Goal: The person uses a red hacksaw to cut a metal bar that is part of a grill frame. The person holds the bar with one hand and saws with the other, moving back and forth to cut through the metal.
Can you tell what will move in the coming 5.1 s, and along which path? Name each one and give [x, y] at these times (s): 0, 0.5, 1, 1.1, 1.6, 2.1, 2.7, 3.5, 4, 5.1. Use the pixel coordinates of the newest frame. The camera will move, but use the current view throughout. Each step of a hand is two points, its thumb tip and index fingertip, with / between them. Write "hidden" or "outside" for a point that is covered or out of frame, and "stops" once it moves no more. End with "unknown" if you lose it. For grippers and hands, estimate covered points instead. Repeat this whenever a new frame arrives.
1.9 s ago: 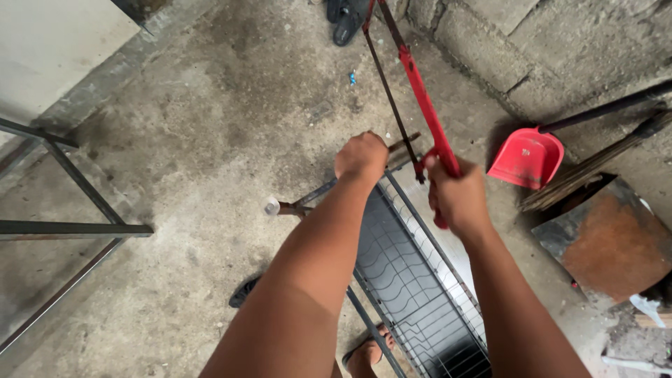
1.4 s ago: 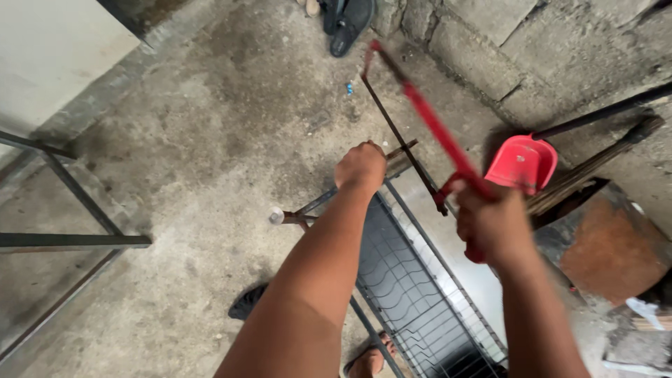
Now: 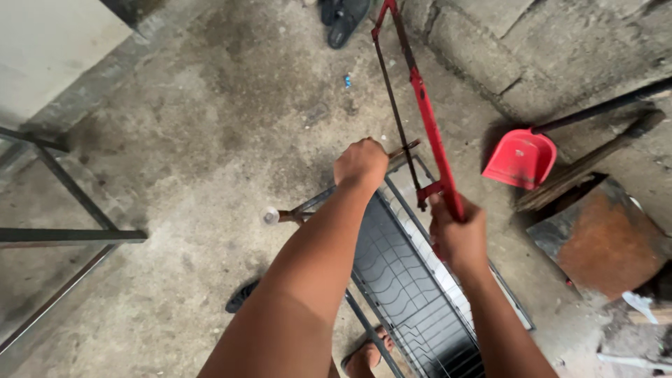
red hacksaw: [428, 118] [427, 105] [411, 86] [413, 85] [448, 160] [446, 143] [411, 89] [436, 138] [411, 78] [414, 90]
right hand: [433, 193]/[434, 213] [450, 179]/[453, 200] [427, 116]/[429, 133] [425, 119]/[428, 134] [457, 237]/[450, 246] [475, 224]/[471, 230] [423, 116]/[428, 132] [463, 201]/[463, 216] [424, 116]/[430, 134] [422, 136]/[421, 152]

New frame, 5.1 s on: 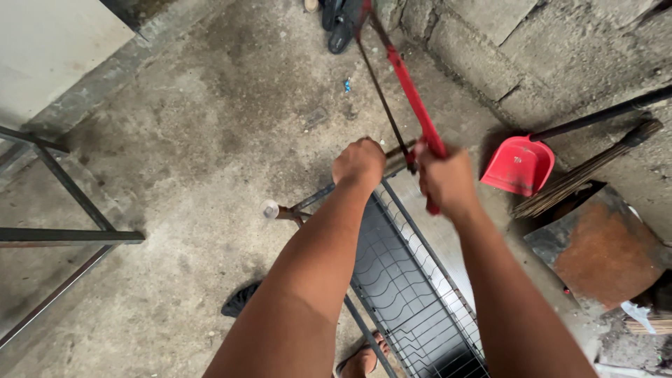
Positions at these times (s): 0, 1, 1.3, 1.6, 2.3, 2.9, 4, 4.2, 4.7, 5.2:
red hacksaw: [413, 97] [438, 136] [424, 83] [406, 84] [409, 93] [460, 157] [415, 94] [405, 86] [406, 91] [463, 158]
right hand: [420, 141]/[419, 156] [461, 215]/[458, 225] [433, 141]/[435, 161] [419, 124]/[424, 140] [415, 134]/[415, 143] [474, 224]/[474, 241] [424, 133]/[428, 150] [415, 117]/[423, 136] [416, 132]/[419, 147] [480, 221]/[486, 228]

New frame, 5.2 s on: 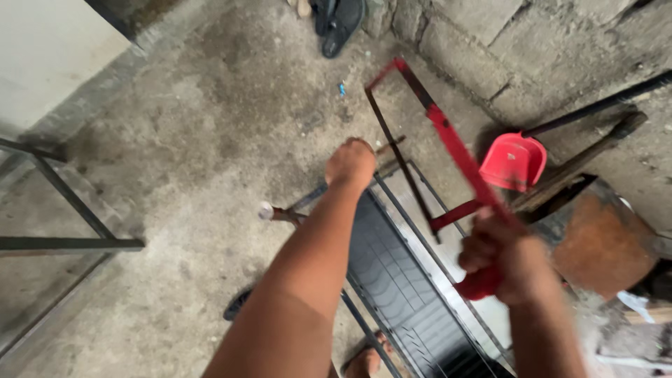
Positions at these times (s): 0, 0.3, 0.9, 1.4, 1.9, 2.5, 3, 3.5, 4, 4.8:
red hacksaw: [458, 152] [434, 111] [395, 91] [423, 125] [432, 128] [414, 90] [393, 89] [427, 139] [415, 110] [399, 103]
right hand: [476, 212]/[482, 219] [450, 180]/[448, 195] [405, 112]/[417, 126] [430, 187]/[426, 201] [458, 184]/[459, 202] [428, 122]/[434, 134] [403, 112]/[411, 127] [435, 212]/[436, 230] [431, 166]/[433, 183] [411, 146]/[412, 161]

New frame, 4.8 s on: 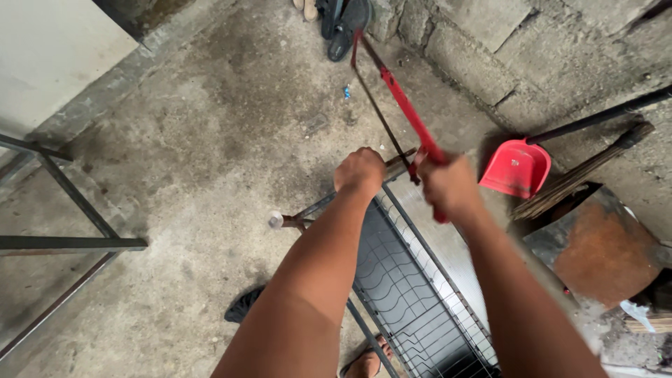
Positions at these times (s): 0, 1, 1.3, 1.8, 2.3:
red hacksaw: [407, 110] [443, 120] [408, 117] [427, 98] [370, 111]
metal grill frame with wire rack: [407, 288] [404, 282] [406, 278] [410, 276] [418, 269]
left hand: [371, 160]/[372, 162] [371, 158]/[370, 162] [373, 153]/[369, 165] [386, 153]/[377, 168] [392, 141]/[399, 145]
right hand: [419, 154]/[419, 169] [461, 165]/[461, 181] [429, 170]/[432, 181] [440, 140]/[439, 160] [377, 130]/[389, 132]

